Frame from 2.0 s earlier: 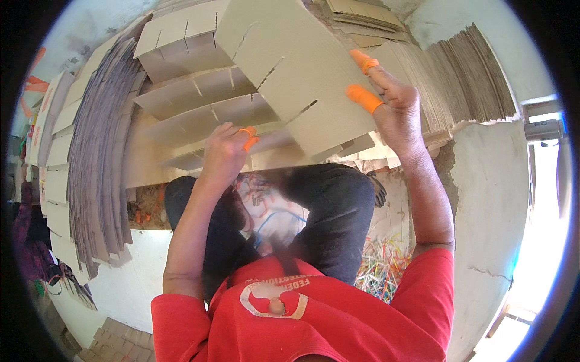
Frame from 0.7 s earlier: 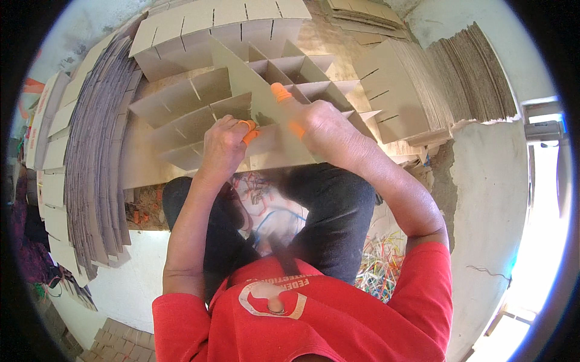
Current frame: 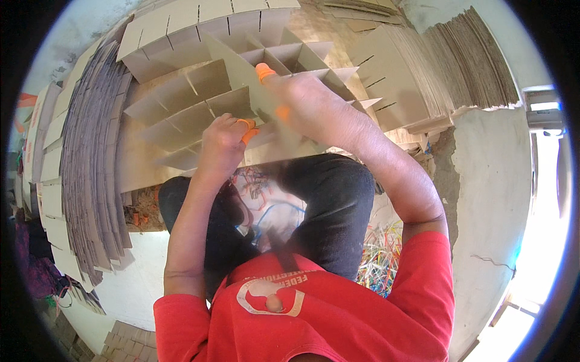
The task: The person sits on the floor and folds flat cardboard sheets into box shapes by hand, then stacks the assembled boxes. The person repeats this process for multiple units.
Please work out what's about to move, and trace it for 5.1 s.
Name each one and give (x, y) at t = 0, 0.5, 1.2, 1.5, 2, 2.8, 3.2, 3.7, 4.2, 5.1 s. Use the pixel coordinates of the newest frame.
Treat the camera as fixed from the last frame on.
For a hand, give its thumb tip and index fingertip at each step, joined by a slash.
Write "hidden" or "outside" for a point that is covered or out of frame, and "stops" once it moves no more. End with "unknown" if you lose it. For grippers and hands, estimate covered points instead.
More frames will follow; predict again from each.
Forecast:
cardboard divider grid: (251, 102) (260, 98) (260, 98) (260, 98) (217, 110) (213, 109) (247, 104) (258, 95) (263, 98) (269, 103)
short slotted cardboard sheet: (388, 80) (388, 80) (397, 59) (396, 65) (244, 65) (210, 88) (207, 94) (202, 84) (208, 99) (217, 114)
left hand: (250, 133)/(248, 127) (245, 138)/(241, 115) (209, 143)/(200, 124) (213, 140)/(205, 121) (209, 139)/(204, 131) (214, 135)/(210, 128) (216, 133)/(213, 125) (216, 133)/(213, 123) (171, 91)/(171, 87) (155, 137)/(150, 123)
right hand: (280, 106)/(261, 70) (367, 80)/(378, 67) (432, 72)/(433, 75) (425, 74)/(429, 79) (321, 80)/(327, 24) (275, 109)/(263, 62) (259, 121)/(237, 88) (263, 135)/(243, 91) (263, 154)/(240, 112) (423, 88)/(427, 83)

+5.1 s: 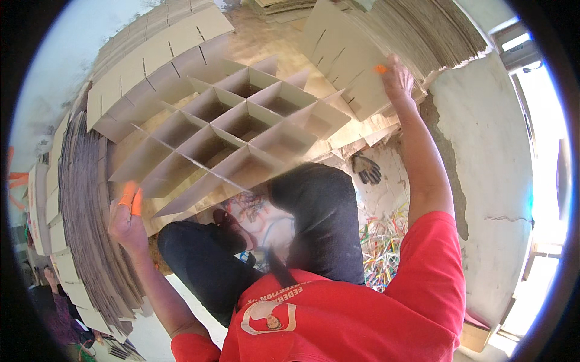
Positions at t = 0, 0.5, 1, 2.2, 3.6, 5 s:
cardboard divider grid: (231, 134) (231, 134) (215, 137) (206, 137) hidden hidden
short slotted cardboard sheet: (349, 62) (201, 111) (143, 167) hidden hidden hidden
short slotted cardboard sheet: hidden hidden (351, 68) (351, 68) (351, 68) (284, 19)
left hand: (138, 194)/(129, 184) (168, 208)/(153, 195) (174, 202)/(169, 196) (165, 150)/(159, 123) (134, 192)/(124, 184) (187, 48)/(182, 46)
right hand: (387, 68)/(390, 61) (262, 96)/(256, 41) (193, 170)/(157, 136) (222, 123)/(218, 93) (381, 72)/(394, 62) (284, 61)/(279, 61)

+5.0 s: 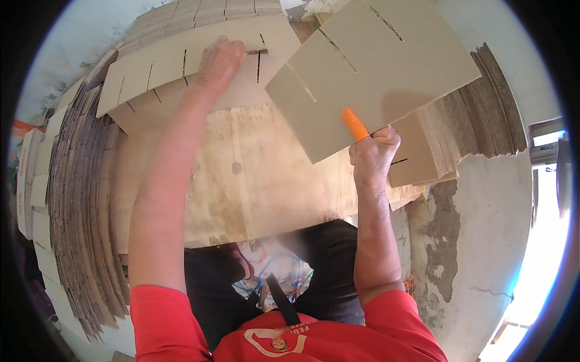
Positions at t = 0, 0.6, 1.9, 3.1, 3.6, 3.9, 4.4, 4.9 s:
short slotted cardboard sheet: (372, 72) (354, 80) (354, 72) (328, 79) (333, 78) (329, 71) (324, 76) (327, 82)
long slotted cardboard strip: (190, 63) (191, 62) (208, 154) (262, 195) stops
long slotted cardboard strip: hidden hidden (194, 65) (186, 69) (182, 74) (188, 107) (205, 160) (228, 146)
left hand: (240, 55)/(235, 50) (240, 54)/(231, 52) (285, 171)/(281, 171) (235, 56)/(231, 51) (239, 72)/(250, 60) (259, 107)/(266, 99) (282, 170)/(290, 156) (264, 77)/(254, 65)
right hand: (356, 119)/(352, 119) (343, 132)/(334, 121) (326, 125)/(324, 127) (312, 128)/(310, 127) (322, 136)/(311, 125) (320, 136)/(310, 129) (329, 125)/(333, 120) (322, 126)/(336, 127)

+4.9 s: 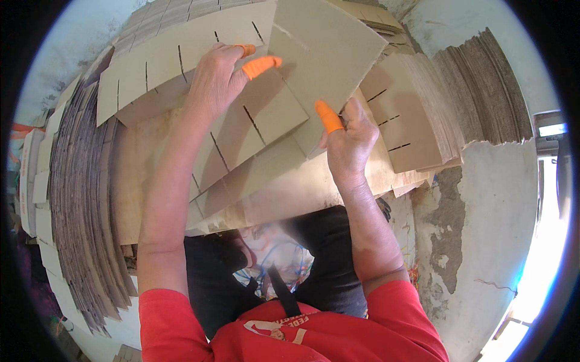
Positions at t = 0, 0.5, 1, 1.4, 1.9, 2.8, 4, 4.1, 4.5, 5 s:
short slotted cardboard sheet: (322, 63) (320, 62) (316, 65) (238, 91) (329, 56) (309, 56) (329, 143) stops
long slotted cardboard strip: (249, 181) (249, 181) (249, 181) (249, 181) hidden hidden (282, 204) (282, 201) (281, 201) (278, 204)
long slotted cardboard strip: (222, 131) (226, 132) (226, 135) (218, 140) (241, 146) (241, 146) (261, 169) stops
long slotted cardboard strip: (181, 54) (181, 54) (181, 54) (181, 54) (181, 54) (175, 52) (212, 147) stops
short slotted cardboard sheet: (403, 118) (403, 118) (403, 118) (403, 118) (403, 118) (403, 118) (403, 118) (403, 118) (401, 114) (408, 144)
left hand: (256, 60)/(245, 50) (245, 69)/(247, 62) (242, 68)/(245, 61) (215, 58)/(222, 50) (255, 55)/(246, 41) (223, 44)/(229, 36) (249, 203)/(237, 181) (247, 203)/(237, 184) (260, 208)/(252, 185) (263, 210)/(244, 174)
right hand: (317, 108)/(331, 108) (321, 108)/(332, 104) (318, 110)/(332, 111) (307, 134)/(299, 117) (327, 104)/(339, 107) (317, 108)/(329, 98) (377, 105)/(379, 90) (412, 121)/(421, 108) (433, 125)/(439, 122) (453, 140)/(467, 102)

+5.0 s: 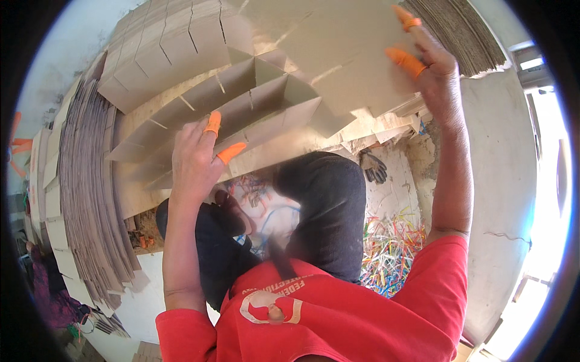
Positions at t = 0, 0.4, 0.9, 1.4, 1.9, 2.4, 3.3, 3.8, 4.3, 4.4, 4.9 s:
long slotted cardboard strip: (249, 140) (248, 149) (246, 151) (245, 149) (240, 150) (242, 146) (248, 141) (239, 148) (232, 153) (232, 154) (239, 149)
long slotted cardboard strip: (231, 113) (224, 122) (224, 114) (222, 115) (222, 114) (222, 110) (208, 121) stops
short slotted cardboard sheet: (340, 54) (281, 66) (281, 66) (271, 71) (266, 71) (257, 95) (252, 95) (252, 95) hidden hidden hidden
short slotted cardboard sheet: hidden hidden hidden hidden hidden (360, 65) (370, 58) (318, 50) (223, 87) (220, 94) (219, 114)
left hand: (238, 148)/(217, 116) (229, 147)/(221, 146) (230, 144)/(222, 145) (230, 142)/(221, 146) (230, 140)/(221, 147) (227, 142)/(222, 143) (209, 157)/(198, 147) (206, 158)/(198, 150) (209, 157)/(204, 150) stops
right hand: (393, 50)/(395, 15) (347, 70)/(337, 34) (334, 69)/(327, 33) (327, 80)/(318, 45) (329, 81)/(320, 48) (296, 127)/(280, 95) (410, 75)/(409, 73) (375, 43)/(382, 25) (285, 95)/(281, 69) (277, 99)/(268, 75) (263, 136)/(249, 117)

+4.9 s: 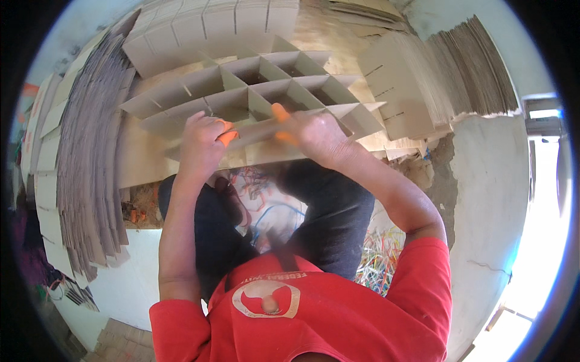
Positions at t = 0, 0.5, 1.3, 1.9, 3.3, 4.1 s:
long slotted cardboard strip: (263, 138) (272, 135) (246, 139) (237, 142) (269, 131) (269, 131)
short slotted cardboard sheet: (394, 89) (393, 88) (301, 67) (228, 87) (215, 111) (215, 111)
short slotted cardboard sheet: hidden hidden hidden (394, 81) (394, 81) (419, 45)
left hand: (233, 135)/(229, 128) (220, 144)/(212, 127) (214, 142)/(209, 134) (219, 138)/(213, 135) (200, 145)/(188, 125) (180, 150)/(165, 133)
right hand: (290, 129)/(281, 108) (418, 100)/(424, 93) (360, 54)/(366, 21) (273, 72)/(264, 44) (414, 94)/(423, 84) (435, 38)/(445, 32)

